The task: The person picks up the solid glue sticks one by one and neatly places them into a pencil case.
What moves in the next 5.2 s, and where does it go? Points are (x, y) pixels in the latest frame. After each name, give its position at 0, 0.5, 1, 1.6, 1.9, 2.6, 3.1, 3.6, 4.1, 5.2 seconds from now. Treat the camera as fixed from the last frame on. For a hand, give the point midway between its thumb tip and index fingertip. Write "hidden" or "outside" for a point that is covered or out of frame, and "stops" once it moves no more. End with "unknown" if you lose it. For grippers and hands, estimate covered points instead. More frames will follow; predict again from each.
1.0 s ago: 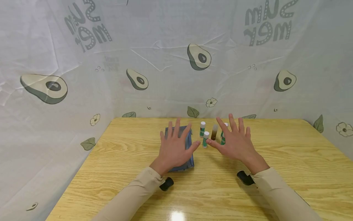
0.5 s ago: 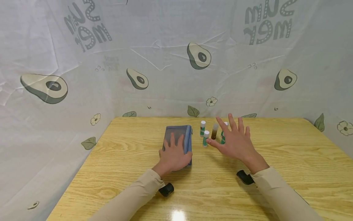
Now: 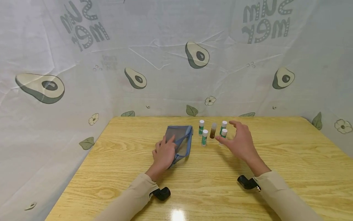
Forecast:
green glue stick with white cap: (223, 136) (223, 137) (223, 137) (221, 121) (211, 116) (199, 109) (194, 114) (191, 118) (188, 123) (184, 140)
right hand: (226, 129) (228, 132) (227, 132) (225, 116) (216, 110) (204, 103) (198, 107) (195, 109) (195, 116) (190, 130)

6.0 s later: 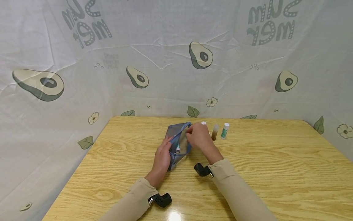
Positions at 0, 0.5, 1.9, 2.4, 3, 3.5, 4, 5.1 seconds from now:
green glue stick with white cap: (205, 141) (205, 141) (205, 141) (205, 141) (206, 140) (206, 141) (205, 140) (193, 136)
right hand: (189, 134) (189, 129) (213, 116) (207, 127) (208, 133) (208, 134) (207, 133) (199, 128)

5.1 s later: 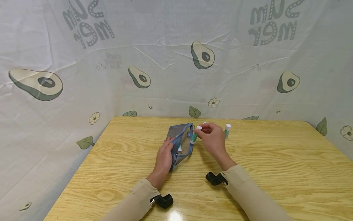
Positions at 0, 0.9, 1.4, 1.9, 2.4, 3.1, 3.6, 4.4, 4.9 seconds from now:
green glue stick with white cap: (195, 136) (187, 140) (185, 142) (181, 148) stops
right hand: (201, 128) (195, 133) (193, 135) (190, 138) (192, 137) (195, 132) (194, 130) (194, 122) (195, 120)

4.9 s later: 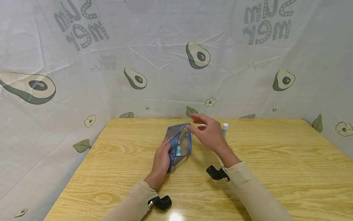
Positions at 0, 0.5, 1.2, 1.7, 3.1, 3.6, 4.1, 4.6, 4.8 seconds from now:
right hand: (192, 121) (192, 120) (198, 118) (209, 112) (229, 106) (232, 105) (232, 106) (230, 111) (228, 113)

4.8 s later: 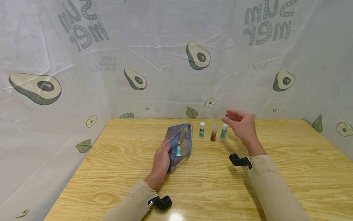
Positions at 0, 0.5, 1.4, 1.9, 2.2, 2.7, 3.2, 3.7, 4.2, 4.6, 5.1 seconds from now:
green glue stick with white cap: (224, 131) (224, 131) (224, 130) (224, 130) (224, 130) (226, 125) (226, 121) (226, 120) (226, 120) (224, 120) (221, 120)
right hand: (228, 114) (226, 120) (227, 127) (227, 127) (227, 126) (229, 120) (229, 116) (229, 114) (229, 114) (227, 114) (224, 114)

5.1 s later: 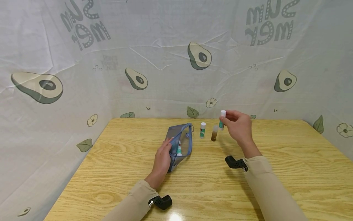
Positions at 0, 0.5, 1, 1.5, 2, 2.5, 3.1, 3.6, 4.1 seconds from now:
green glue stick with white cap: (222, 120) (220, 119) (217, 119) (207, 123) (199, 127) (196, 129) (194, 130) (194, 131) (193, 133)
right hand: (225, 114) (222, 113) (220, 113) (210, 117) (202, 122) (198, 124) (197, 125) (197, 126) (197, 128)

